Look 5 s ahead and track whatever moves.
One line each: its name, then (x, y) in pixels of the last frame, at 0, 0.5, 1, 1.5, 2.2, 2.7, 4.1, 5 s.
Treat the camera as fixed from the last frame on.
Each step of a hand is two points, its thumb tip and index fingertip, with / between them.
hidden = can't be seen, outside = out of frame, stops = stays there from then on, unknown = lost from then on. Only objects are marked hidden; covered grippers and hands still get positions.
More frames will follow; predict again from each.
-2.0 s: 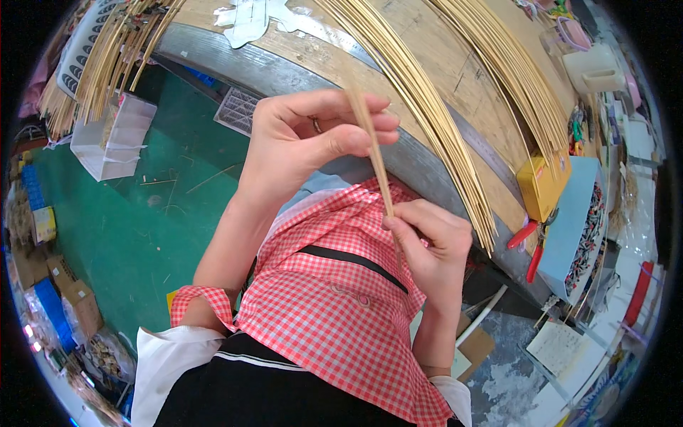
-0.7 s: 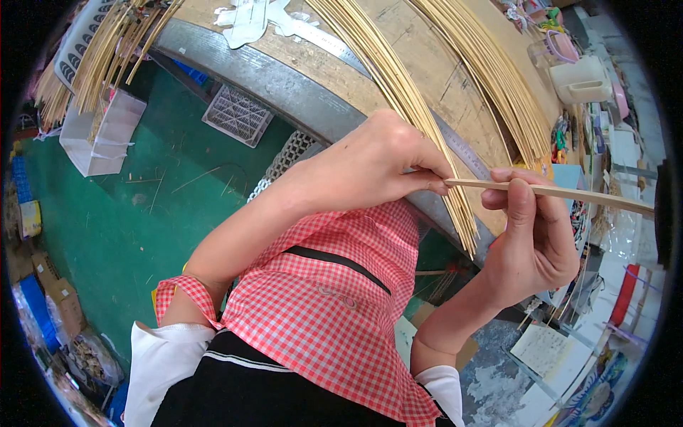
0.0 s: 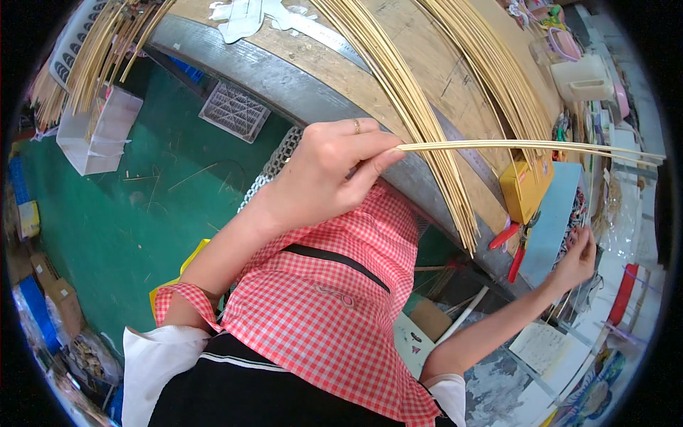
thin bunch of bamboo strips: (512, 144) (507, 129) (497, 124) (495, 162) (492, 177) (492, 177) (498, 232) (510, 216)
dark metal alligator clip: hidden hidden hidden (429, 178) (447, 186) (447, 187) hidden (387, 216)
left hand: (394, 153)/(398, 150) (376, 150)/(377, 152) (376, 149)/(376, 153) (382, 163)/(386, 163) (388, 175)/(391, 172) (386, 176)/(390, 175) (395, 212)/(402, 212) (380, 203)/(378, 210)
right hand: (583, 232)/(582, 226) (557, 252)/(560, 256) (536, 227)/(544, 214) (425, 187)/(425, 166) (439, 191)/(441, 169) (439, 193)/(438, 173) (405, 216)/(406, 193) (477, 213)/(480, 199)

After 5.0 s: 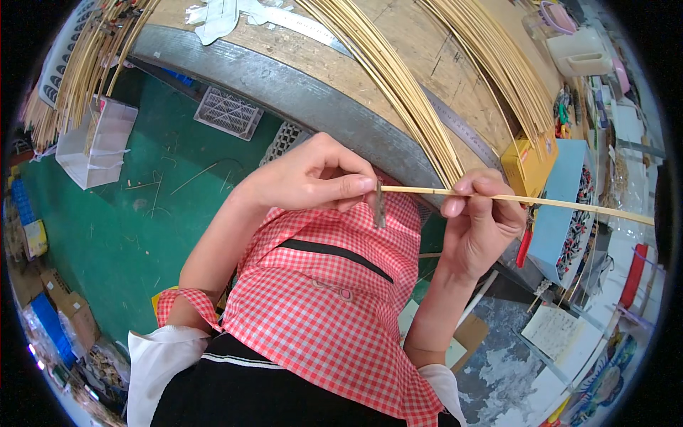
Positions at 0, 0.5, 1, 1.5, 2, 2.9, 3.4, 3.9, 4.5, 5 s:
thin bunch of bamboo strips: (512, 199) (452, 199) (417, 186) (432, 209) (430, 115) (420, 148) (408, 169) (411, 190) (392, 196) (386, 195)
dark metal alligator clip: (379, 206) (310, 189) (241, 172) (251, 190) (244, 188) (231, 186) (228, 184) (231, 188) (218, 204) (215, 198)
red-tipped metal alligator clip: hidden hidden hidden hidden hidden (473, 195) (411, 181) (409, 207) hidden hidden
left hand: (371, 192)/(370, 200) (383, 206)/(395, 184) (363, 190)/(369, 175) (391, 202)/(393, 200) (349, 138)/(345, 147) (367, 156)/(371, 154) (382, 173)/(385, 163) (381, 181)/(383, 180) (385, 200)/(390, 188) (382, 201)/(384, 188)
right hand: (475, 197)/(477, 181) (329, 201)/(328, 189) (495, 202)/(493, 188) (446, 214)/(452, 198) (560, 229)/(561, 225) (466, 198)/(463, 180) (401, 187)/(401, 170) (486, 203)/(478, 182) (359, 200)/(355, 189) (470, 196)/(468, 187)

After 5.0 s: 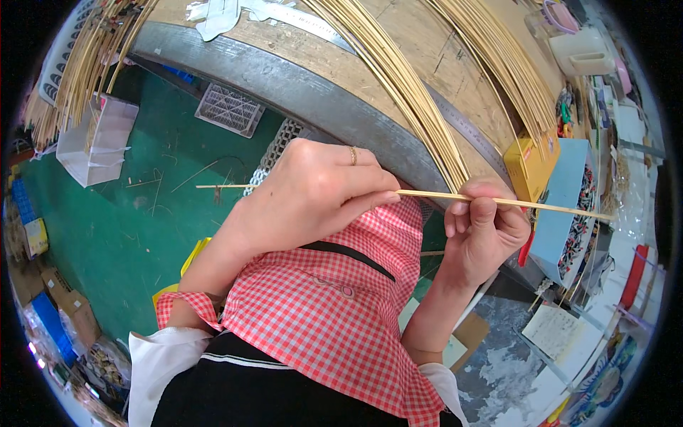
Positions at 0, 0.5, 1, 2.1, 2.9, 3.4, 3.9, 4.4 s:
thin bunch of bamboo strips: (390, 192) (406, 201) (377, 155) (382, 155) (369, 152) (367, 155) (350, 178) (313, 109)
dark metal alligator clip: (217, 194) hidden hidden (200, 183) (183, 182) (181, 179) (193, 168) hidden
red-tipped metal alligator clip: hidden hidden hidden hidden (402, 169) (407, 171) (413, 212) (443, 176)
left hand: (385, 199)/(388, 185) (376, 195)/(378, 197) (347, 163)/(339, 165) (359, 156)/(358, 161) (369, 152)/(369, 150) (372, 155)/(373, 151) (386, 187)/(383, 182) (157, 70)/(159, 60)
right hand: (475, 194)/(472, 185) (519, 201)/(515, 189) (561, 229)/(564, 233) (591, 243)/(591, 237) (397, 185)/(399, 159) (399, 183)/(402, 158) (461, 202)/(463, 182) (581, 225)/(576, 224)

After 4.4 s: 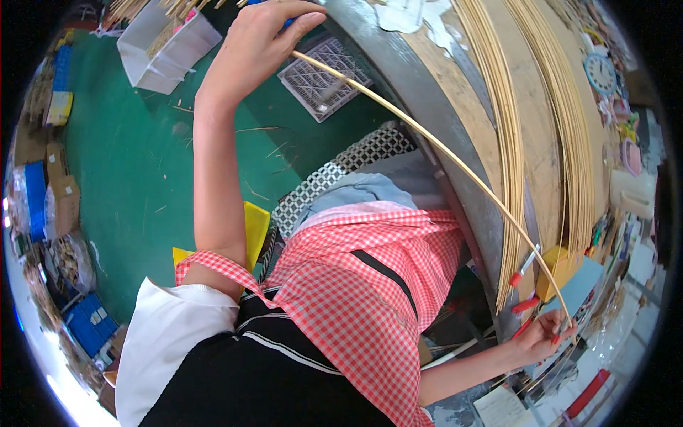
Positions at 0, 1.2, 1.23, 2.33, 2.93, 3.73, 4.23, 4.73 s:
thin bunch of bamboo strips: (454, 158) outside outside hidden hidden hidden hidden hidden
thin bunch of bamboo strips: hidden hidden hidden hidden (579, 136) (600, 169) (446, 89) (466, 106)
left hand: (326, 21)/(326, 11) outside outside (340, 4)/outside (430, 88)/(458, 85) (461, 141)/(487, 138) (473, 116)/(475, 118) (482, 145)/(482, 143)
right hand: (574, 330)/(570, 329) (557, 300)/(559, 290) (557, 300)/(559, 290) (569, 214)/(575, 213) (585, 238)/(585, 237) (571, 264)/(567, 263) (464, 261)/(461, 255) (474, 264)/(486, 248)

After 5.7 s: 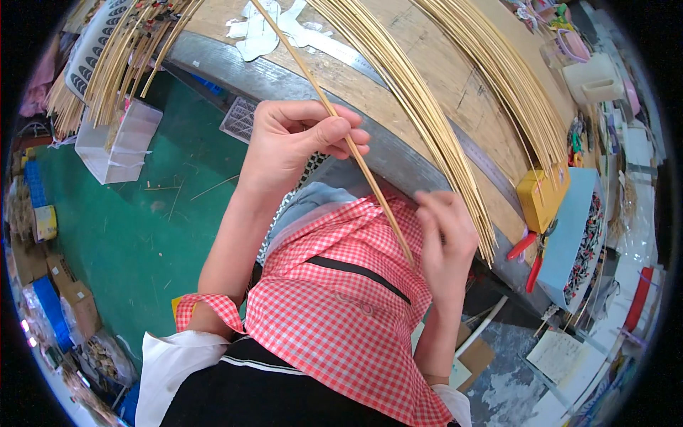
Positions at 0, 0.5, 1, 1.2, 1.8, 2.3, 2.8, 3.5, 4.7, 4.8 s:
thin bunch of bamboo strips: (313, 82) (321, 81) (341, 85) (336, 88) (367, 92) (587, 173) (561, 183) (525, 157) (496, 114) (496, 112)
left hand: (346, 121)/(353, 121) (352, 127)/(359, 126) (372, 137)/(379, 136) (372, 140)/(378, 139) (382, 155)/(390, 145) (439, 212)/(450, 193) (415, 178)/(423, 167) (442, 166)/(452, 150) (392, 157)/(398, 158) (392, 156)/(397, 158)
right hand: (422, 213)/(424, 198) (465, 177)/(468, 176) (411, 215)/(417, 215) (406, 218)/(412, 213) (389, 229)/(392, 223) (489, 188)/(499, 180) (470, 170)/(477, 168) (480, 153)/(477, 150) (575, 254)/(579, 258) (574, 253)/(578, 257)

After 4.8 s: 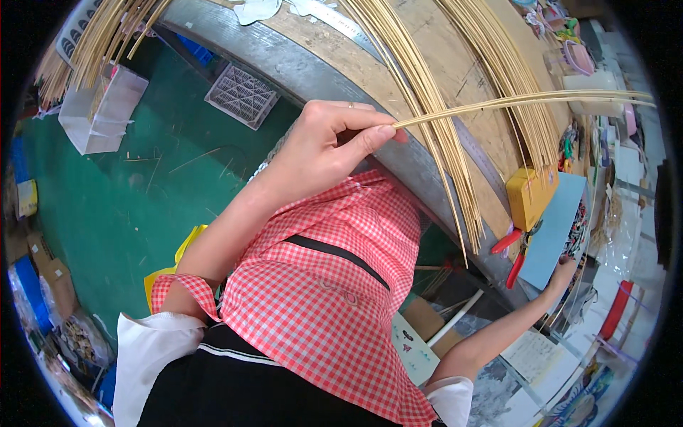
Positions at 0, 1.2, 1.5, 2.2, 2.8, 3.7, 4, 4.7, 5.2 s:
thin bunch of bamboo strips: (502, 102) (498, 101) (494, 89) (503, 115) (518, 147) (554, 169) (553, 171) (559, 239) (513, 234)
gray metal alligator clip: hidden hidden (407, 152) (419, 157) (462, 169) (453, 178) (437, 177) (400, 196) hidden
left hand: (388, 134)/(392, 136) (389, 134)/(393, 135) (383, 124)/(391, 124) (385, 137)/(393, 135) (394, 155)/(399, 153) (400, 169)/(404, 166) (396, 169)/(403, 167) (375, 171)/(389, 156) (435, 222)/(454, 205)
right hand: (556, 255)/(559, 260) (531, 227)/(540, 202) (434, 161)/(430, 133) (426, 173)/(425, 145) (463, 183)/(464, 157) (452, 187)/(459, 175) (435, 187)/(444, 173) (468, 196)/(466, 188) (354, 194)/(360, 183)

